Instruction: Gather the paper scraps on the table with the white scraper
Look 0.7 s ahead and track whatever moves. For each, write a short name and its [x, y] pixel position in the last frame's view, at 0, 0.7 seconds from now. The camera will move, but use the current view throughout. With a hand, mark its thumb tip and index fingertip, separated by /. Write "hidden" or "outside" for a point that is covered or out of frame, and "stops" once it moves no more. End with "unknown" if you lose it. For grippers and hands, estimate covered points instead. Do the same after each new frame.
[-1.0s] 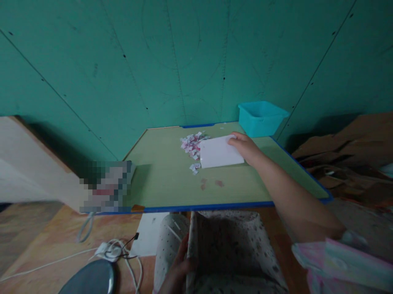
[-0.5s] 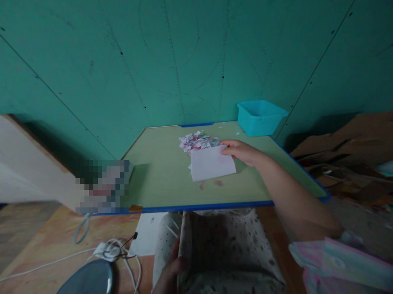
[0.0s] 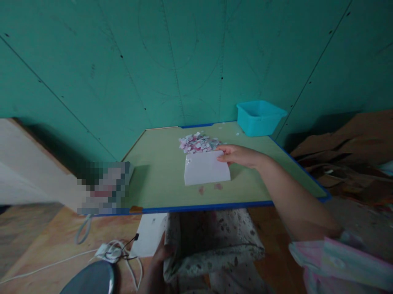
white plastic scraper: [207, 168] [204, 184]
small pink paper scrap: [201, 190] [203, 208]
small pink paper scrap: [219, 186] [219, 203]
left hand: [173, 244]/[173, 228] [178, 242]/[180, 238]
right hand: [216, 160]/[213, 158] [215, 176]/[214, 173]

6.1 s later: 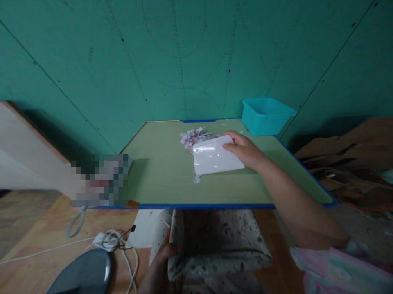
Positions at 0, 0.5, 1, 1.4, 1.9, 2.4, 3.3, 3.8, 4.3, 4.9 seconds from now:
white plastic scraper: [218, 156] [221, 155] [229, 144] [230, 144] [227, 145] [229, 145] [233, 144] [227, 145] [225, 145] [238, 139]
right hand: [224, 146]/[220, 142] [227, 144]/[223, 141] [238, 135]/[235, 130] [239, 134]/[236, 130] [237, 135]/[233, 131] [237, 135]/[233, 131] [241, 133]/[238, 131] [236, 135]/[234, 131] [235, 136]/[232, 132] [250, 128]/[247, 125]

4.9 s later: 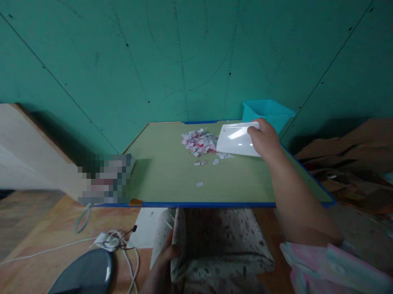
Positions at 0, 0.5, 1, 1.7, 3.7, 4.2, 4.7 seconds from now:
white plastic scraper: [238, 140] [238, 141] [222, 161] [216, 150] [228, 147] [222, 150] [220, 152]
pile of paper scraps: [200, 142] [200, 142] [192, 140] stops
small clump of pink paper scraps: hidden hidden hidden hidden [199, 163] [198, 166] [200, 174]
left hand: [184, 246]/[182, 220] [181, 244]/[181, 221] [179, 249]/[179, 227] [180, 247]/[182, 223] [181, 248]/[176, 238] [180, 250]/[178, 232] [181, 250]/[180, 225]
right hand: [250, 129]/[247, 126] [248, 130]/[246, 128] [227, 149]/[223, 146] [225, 143]/[223, 138] [236, 136]/[233, 135] [230, 141]/[228, 139] [228, 143]/[225, 140]

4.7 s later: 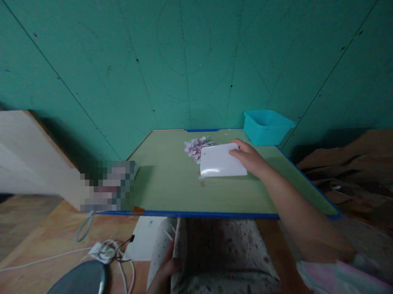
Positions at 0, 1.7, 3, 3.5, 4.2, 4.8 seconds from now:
white plastic scraper: [222, 161] [219, 160] [205, 177] [199, 187] [198, 192] [200, 197]
patterned fabric bin: [222, 257] [215, 255] [210, 253] stops
small clump of pink paper scraps: [202, 182] [200, 181] [192, 203] [191, 208] [196, 212] [204, 214]
left hand: [181, 264]/[181, 236] [173, 257]/[168, 231] [170, 252]/[169, 233] [170, 249]/[172, 223] [168, 248]/[170, 229] [168, 250]/[167, 230]
right hand: [230, 152]/[227, 149] [230, 156]/[229, 153] [216, 171]/[216, 168] [210, 179]/[210, 176] [210, 185]/[210, 181] [213, 190]/[212, 185]

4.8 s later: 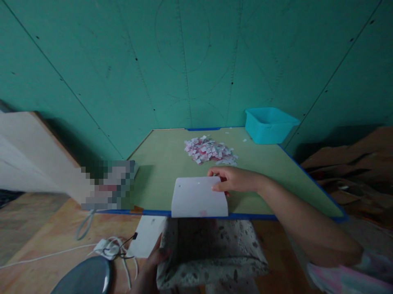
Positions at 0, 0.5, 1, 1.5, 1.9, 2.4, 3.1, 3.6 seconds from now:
white plastic scraper: [199, 197] [202, 186] [223, 145] [233, 145] [228, 150] [230, 147] [227, 162] [224, 173]
patterned fabric bin: [210, 253] [213, 255] [224, 258] [223, 261] stops
pile of paper scraps: [208, 150] [208, 150] [208, 150] [202, 151] stops
small pink paper scrap: hidden hidden hidden hidden hidden [211, 168] [210, 184] [210, 201]
left hand: [168, 250]/[167, 230] [174, 254]/[174, 229] [180, 260]/[177, 228] [179, 263]/[175, 228] [179, 263]/[174, 231] [178, 265]/[177, 240] unknown
right hand: [212, 190]/[211, 185] [216, 181]/[216, 176] [233, 143]/[235, 139] [242, 138]/[241, 132] [237, 141]/[236, 136] [238, 141]/[236, 136] [233, 149]/[231, 147] [230, 155]/[227, 155]

